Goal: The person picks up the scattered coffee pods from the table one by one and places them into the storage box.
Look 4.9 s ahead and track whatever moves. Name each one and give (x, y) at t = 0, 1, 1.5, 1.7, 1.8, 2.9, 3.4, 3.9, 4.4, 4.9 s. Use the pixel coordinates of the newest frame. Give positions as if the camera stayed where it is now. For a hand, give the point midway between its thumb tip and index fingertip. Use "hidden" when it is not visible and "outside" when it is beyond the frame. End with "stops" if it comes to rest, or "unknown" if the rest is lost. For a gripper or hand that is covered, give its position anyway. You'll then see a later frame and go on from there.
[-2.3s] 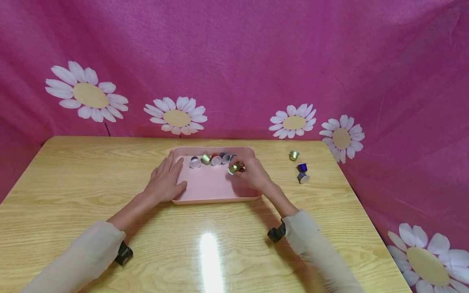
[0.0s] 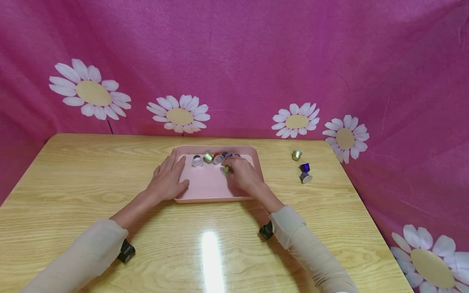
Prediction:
gray-blue coffee pod: (306, 177) (306, 177) (306, 177) (306, 177) (306, 177) (305, 176) (305, 177) (303, 171) (291, 164) (279, 160)
right hand: (230, 169) (248, 157) (270, 156) (283, 159) (286, 160) (303, 176) (305, 177) (299, 171) (289, 165) (277, 162)

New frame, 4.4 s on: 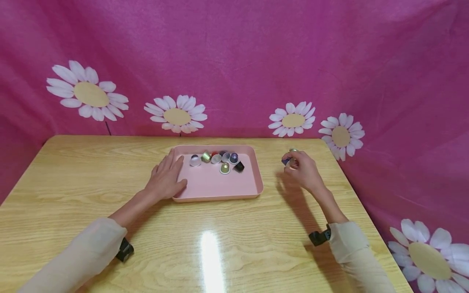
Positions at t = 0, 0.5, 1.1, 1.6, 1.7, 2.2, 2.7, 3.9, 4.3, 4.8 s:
gray-blue coffee pod: (287, 162) (275, 158) (253, 157) (232, 160) (228, 160) (217, 162) (213, 164) stops
right hand: (286, 163) (273, 161) (252, 159) (232, 161) (229, 162) (218, 164) (215, 166) stops

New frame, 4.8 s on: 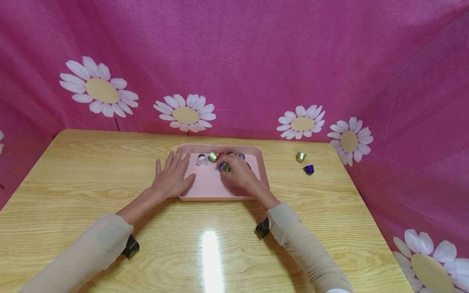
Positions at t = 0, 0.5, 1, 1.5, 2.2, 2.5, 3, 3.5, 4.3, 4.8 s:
right hand: (222, 168) (222, 169) (222, 168) (224, 166) (239, 159) (251, 157) (273, 157) (293, 157) (304, 163) (305, 166)

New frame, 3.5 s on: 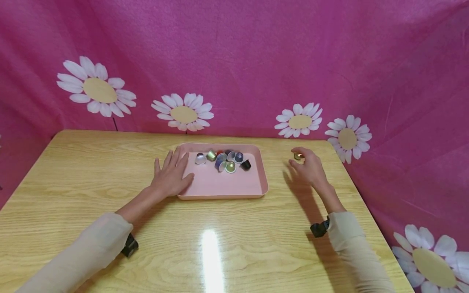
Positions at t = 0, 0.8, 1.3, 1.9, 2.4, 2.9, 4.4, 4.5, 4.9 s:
dark purple coffee pod: (307, 167) (307, 167) (307, 166) (307, 166) (306, 166) (304, 164) (270, 156) (266, 156) (255, 155)
right hand: (291, 156) (302, 161) (303, 164) (304, 166) (304, 166) (301, 164) (268, 157) (265, 157) (255, 157)

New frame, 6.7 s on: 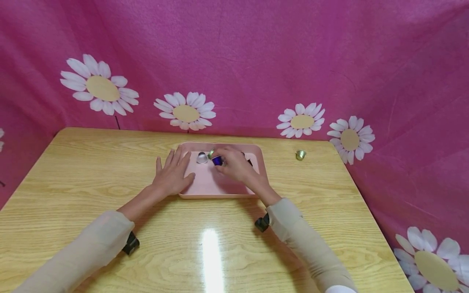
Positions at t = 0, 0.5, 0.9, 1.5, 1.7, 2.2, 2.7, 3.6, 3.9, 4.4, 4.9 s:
right hand: (217, 162) (214, 162) (214, 162) (212, 163) (212, 163) (212, 164) (212, 164) (218, 158) (227, 154) (245, 148) (263, 146)

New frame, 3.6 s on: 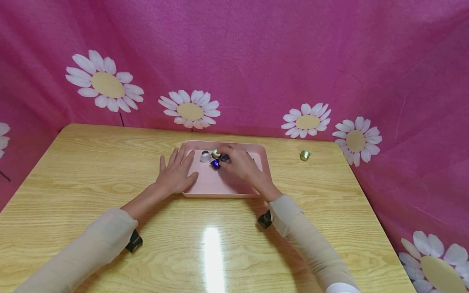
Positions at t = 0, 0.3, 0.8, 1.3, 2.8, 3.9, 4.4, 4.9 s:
gold-green coffee pod: (305, 155) (305, 155) (305, 155) (305, 155) (305, 155) (303, 152) (296, 149) (285, 147)
right hand: (222, 157) (231, 153) (249, 148) (267, 146) (301, 150) (301, 152) (294, 148) (282, 147)

